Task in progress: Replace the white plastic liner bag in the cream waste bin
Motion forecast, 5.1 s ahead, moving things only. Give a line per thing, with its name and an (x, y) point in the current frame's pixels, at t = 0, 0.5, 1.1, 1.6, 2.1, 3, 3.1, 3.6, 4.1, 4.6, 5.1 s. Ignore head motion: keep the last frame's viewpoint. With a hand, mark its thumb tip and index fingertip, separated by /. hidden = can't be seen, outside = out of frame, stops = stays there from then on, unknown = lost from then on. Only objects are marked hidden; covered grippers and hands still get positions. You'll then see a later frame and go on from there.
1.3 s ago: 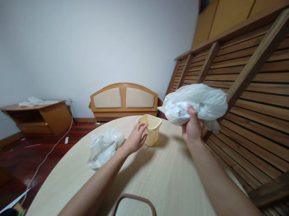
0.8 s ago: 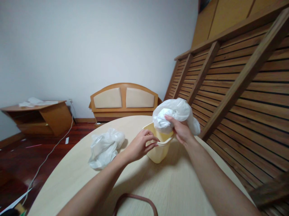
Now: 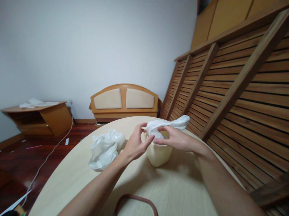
white plastic liner bag: (163, 128) (156, 120) (138, 148) (143, 145) (161, 128) (162, 153) (161, 153) (159, 147) (161, 151) (149, 156) (151, 154)
cream waste bin: (159, 152) (159, 153) (159, 153) (159, 153) (159, 153) (159, 153) (159, 153) (159, 153) (159, 153) (150, 158) (148, 152)
left hand: (153, 135)/(148, 125) (151, 132)/(151, 137) (146, 127)/(141, 121) (147, 134)/(144, 124) (132, 135)/(131, 131) (151, 173)/(149, 164) (151, 174)/(148, 167) (146, 134)/(145, 125) (143, 133)/(142, 131) (150, 168)/(135, 139) (147, 159)/(133, 137)
right hand: (154, 141)/(151, 133) (156, 129)/(153, 124) (148, 146)/(149, 144) (151, 129)/(148, 124) (185, 112)/(182, 110) (189, 159)/(186, 159) (190, 163)/(187, 164) (174, 130)/(169, 126) (176, 131)/(162, 132) (155, 168)/(151, 153) (164, 146)/(167, 131)

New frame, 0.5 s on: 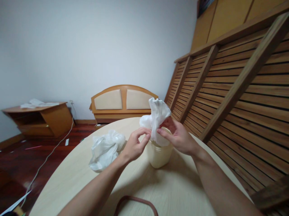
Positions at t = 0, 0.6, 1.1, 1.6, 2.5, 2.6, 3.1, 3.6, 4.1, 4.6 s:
white plastic liner bag: (157, 122) (139, 149) (143, 147) (161, 129) (163, 155) (162, 155) (160, 148) (162, 152) (149, 157) (151, 155)
cream waste bin: (159, 152) (159, 152) (159, 152) (159, 152) (159, 152) (159, 152) (159, 152) (159, 152) (151, 159) (149, 153)
left hand: (152, 133)/(152, 138) (146, 128)/(142, 122) (147, 136)/(145, 126) (132, 136)/(132, 132) (151, 174)/(149, 165) (152, 175)/(149, 168) (147, 135)/(146, 126) (143, 134)/(142, 132) (150, 169)/(136, 140) (147, 160)/(134, 138)
right hand: (156, 130)/(154, 125) (149, 147)/(150, 145) (151, 130)/(149, 125) (185, 113)/(183, 111) (190, 160)/(187, 161) (190, 164)/(188, 165) (174, 132)/(169, 127) (177, 132)/(163, 133) (156, 169)/(151, 154) (165, 148)/(168, 132)

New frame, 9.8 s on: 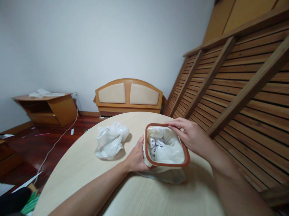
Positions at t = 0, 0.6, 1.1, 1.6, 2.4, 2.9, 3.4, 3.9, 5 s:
white plastic liner bag: (164, 153) (164, 155) (164, 170) (166, 171) (152, 131) (129, 123) (124, 122) (118, 121) (118, 121)
cream waste bin: (163, 153) (163, 155) (162, 163) (164, 162) (151, 127) (128, 121) (120, 118) (117, 119) (117, 119)
brown bin rim ring: (166, 145) (166, 146) (161, 146) (160, 141) (150, 117) (125, 111) (115, 110) stops
left hand: (156, 170)/(153, 137) (158, 171)/(152, 138) (158, 171)/(151, 135) (159, 174)/(148, 134) (151, 125)/(147, 122) (127, 116)/(123, 113) (131, 120)/(126, 111) (149, 146)/(149, 139) (149, 145)/(149, 139)
right hand: (169, 126)/(163, 126) (167, 127)/(162, 125) (151, 161)/(149, 128) (151, 155)/(150, 128) unknown

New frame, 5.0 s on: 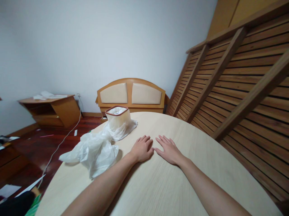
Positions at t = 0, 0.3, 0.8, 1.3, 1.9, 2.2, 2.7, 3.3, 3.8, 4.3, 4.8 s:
white plastic liner bag: (120, 123) (120, 123) (124, 121) (129, 120) (159, 131) (166, 140) (164, 153) (158, 161) (159, 161) (158, 164) (158, 164)
cream waste bin: (119, 120) (119, 120) (122, 119) (128, 119) (158, 129) (164, 137) (164, 148) (156, 158) (159, 158) stops
brown bin rim ring: (117, 111) (117, 111) (117, 111) (125, 112) (156, 122) (164, 129) (163, 136) (154, 150) (158, 152) (159, 156) (159, 150)
left hand: (153, 148)/(153, 141) (142, 131)/(140, 124) (123, 120)/(119, 112) (127, 119)/(130, 118) (151, 134)/(155, 134) (158, 141)/(162, 143) (158, 134)/(157, 132) (145, 134)/(147, 132) (154, 133)/(155, 129) (152, 133)/(155, 129) (152, 131)/(152, 122)
right hand: (155, 148)/(155, 139) (155, 148)/(156, 139) (156, 148)/(156, 139) (156, 149)/(156, 139) (175, 123)/(171, 123) (172, 121)/(171, 118) (169, 127)/(167, 124) (164, 132)/(160, 128) (164, 132)/(161, 129) (163, 132)/(158, 127) (168, 132)/(163, 131)

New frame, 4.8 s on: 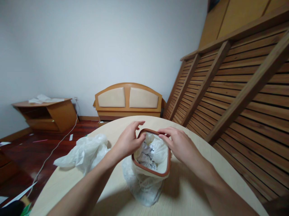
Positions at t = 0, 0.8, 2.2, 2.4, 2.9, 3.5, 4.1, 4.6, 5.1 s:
white plastic liner bag: (149, 165) (156, 173) (153, 172) stops
cream waste bin: (151, 160) (157, 165) (154, 165) stops
brown bin rim ring: (151, 152) (157, 153) (153, 151) (154, 150) (154, 148) (154, 148) (154, 148) (154, 147) (153, 145)
left hand: (145, 134)/(145, 126) (145, 137)/(146, 137) (141, 136)/(148, 134) (142, 135)/(149, 134) (157, 172)/(155, 131) (156, 169)/(156, 132) (156, 168)/(157, 131) (156, 168)/(156, 129) (154, 164)/(152, 126)
right hand: (160, 135)/(156, 134) (161, 136)/(159, 136) (164, 175)/(153, 133) (162, 171)/(154, 131) (160, 169)/(156, 126) (158, 169)/(152, 128) (159, 167)/(154, 127) (158, 166)/(153, 127) (158, 162)/(154, 124)

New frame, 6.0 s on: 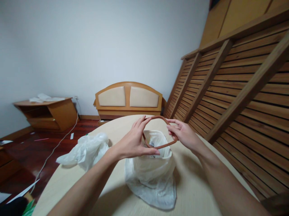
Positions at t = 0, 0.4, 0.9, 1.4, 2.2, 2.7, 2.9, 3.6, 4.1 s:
white plastic liner bag: (153, 168) (153, 168) (153, 168) (153, 168) (153, 168) (153, 168) (153, 168) (156, 155) (155, 155)
cream waste bin: (154, 161) (154, 161) (154, 161) (154, 161) (154, 161) (154, 161) (154, 161) (157, 148) (155, 148)
brown bin rim ring: hidden (176, 122) (179, 137) (181, 140) (185, 139) stops
left hand: (161, 156)/(153, 118) (164, 160)/(157, 131) (164, 161)/(158, 134) (163, 161)/(158, 135) (164, 161)/(159, 135) (164, 161)/(159, 135) (163, 159)/(159, 133) (142, 128)/(146, 126) (133, 159)/(134, 155)
right hand: (165, 124)/(164, 121) (182, 120)/(181, 118) (184, 135)/(183, 136) (181, 138)/(183, 142) (167, 144)/(168, 140) (174, 139)/(174, 134) (177, 139)/(174, 134) (160, 129)/(157, 125) (177, 131)/(170, 132)

